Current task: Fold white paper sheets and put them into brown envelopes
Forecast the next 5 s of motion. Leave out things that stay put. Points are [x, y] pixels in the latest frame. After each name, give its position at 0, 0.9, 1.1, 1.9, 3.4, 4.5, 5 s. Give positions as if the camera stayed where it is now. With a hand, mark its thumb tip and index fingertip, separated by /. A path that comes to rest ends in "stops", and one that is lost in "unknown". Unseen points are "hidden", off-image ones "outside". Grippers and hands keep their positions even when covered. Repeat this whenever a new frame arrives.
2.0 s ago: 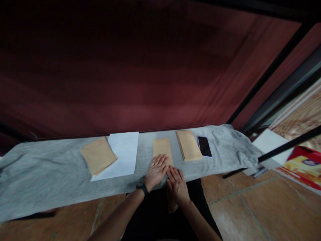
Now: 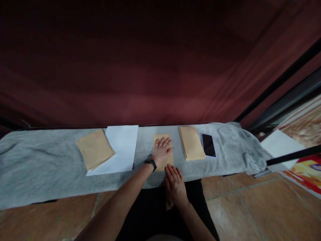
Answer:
left hand: [172, 149]/[173, 142] [168, 180]/[170, 167] [166, 186]/[168, 170] [164, 180]/[167, 170] [168, 170]/[167, 167] [171, 172]/[173, 162] [171, 154]/[172, 147]
right hand: [168, 180]/[166, 168] [170, 185]/[167, 173] [170, 185]/[167, 173] [173, 176]/[170, 169] [167, 170]/[164, 174] [169, 180]/[166, 170] [168, 178]/[164, 168]

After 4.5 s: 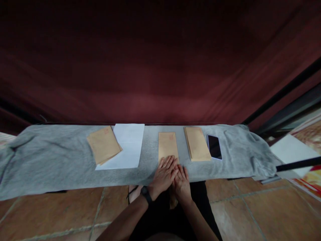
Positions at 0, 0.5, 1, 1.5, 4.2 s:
brown envelope: [168, 149] [168, 149] [168, 149] [168, 149] [176, 153]
left hand: [176, 172]/[178, 161] [176, 154]/[177, 146] [176, 144]/[173, 136] [169, 162]/[170, 152] [170, 165]/[171, 155]
right hand: [173, 179]/[171, 169] [173, 176]/[170, 167] [172, 176]/[169, 166] [173, 177]/[170, 166] [182, 167]/[184, 172]

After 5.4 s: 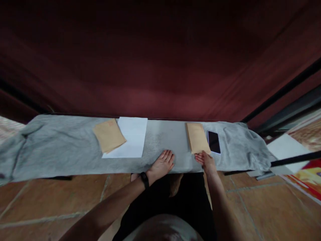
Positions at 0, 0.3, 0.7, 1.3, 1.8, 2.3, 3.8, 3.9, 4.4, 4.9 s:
white paper sheet: [130, 137] [130, 137] [130, 137] [129, 138] [128, 135] [130, 140] [166, 143] [166, 144] [166, 143] [165, 145]
left hand: [173, 165]/[174, 156] [172, 166]/[174, 158] [169, 162]/[169, 151] [140, 152]/[141, 147] [135, 148]/[136, 149] [144, 148]/[146, 146] [164, 155]/[165, 145] [164, 153]/[167, 144] [157, 149]/[154, 141] [164, 134]/[166, 128]
right hand: [201, 151]/[200, 155] [199, 153]/[197, 156] [187, 156]/[186, 156] [186, 157]/[184, 156] [186, 158]/[184, 156] [185, 158]/[184, 156] [171, 149]/[170, 143] [167, 148]/[165, 143] [173, 150]/[177, 142] [166, 131]/[165, 127]

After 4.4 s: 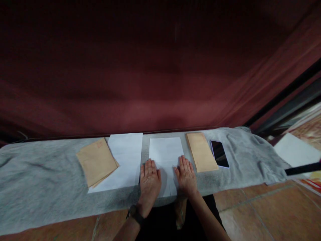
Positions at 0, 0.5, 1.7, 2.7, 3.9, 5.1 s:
left hand: [157, 172]/[153, 162] [163, 150]/[165, 142] [161, 158]/[159, 148] [155, 202]/[154, 186] [167, 166]/[170, 156] [159, 154]/[155, 146]
right hand: [176, 170]/[180, 159] [166, 147]/[164, 142] [171, 171]/[175, 160] [186, 193]/[190, 178] [169, 164]/[167, 155] [170, 147]/[173, 139]

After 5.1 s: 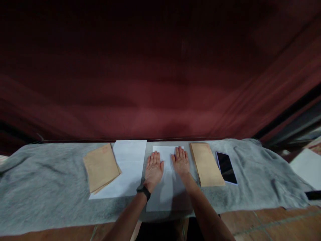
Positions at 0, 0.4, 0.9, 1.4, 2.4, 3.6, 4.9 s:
white paper sheet: [170, 175] [170, 175] [169, 175] [169, 176] [167, 184] [168, 177] [168, 177]
left hand: [162, 163]/[159, 154] [163, 193]/[164, 179] [156, 195]/[153, 183] [149, 196]/[151, 181] [142, 208]/[146, 195] [150, 185]/[148, 170] [166, 177]/[162, 166]
right hand: [173, 156]/[177, 148] [172, 185]/[172, 172] [184, 203]/[187, 188] [187, 208]/[186, 192] [193, 201]/[187, 192] [189, 184]/[189, 176] [175, 177]/[177, 166]

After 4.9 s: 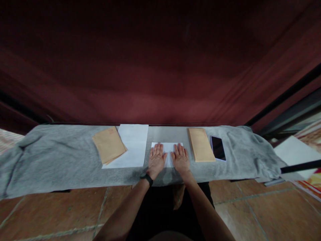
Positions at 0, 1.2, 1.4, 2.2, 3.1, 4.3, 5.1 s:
left hand: [165, 154]/[162, 146] [171, 162]/[171, 151] [172, 162]/[172, 151] [169, 159]/[173, 151] [164, 151]/[159, 142] [167, 172]/[169, 159] [169, 172]/[169, 160]
right hand: [173, 154]/[175, 146] [174, 156]/[171, 148] [174, 156]/[171, 148] [170, 173]/[169, 162] [170, 172]/[168, 162] [167, 168]/[170, 157] [177, 168]/[183, 158]

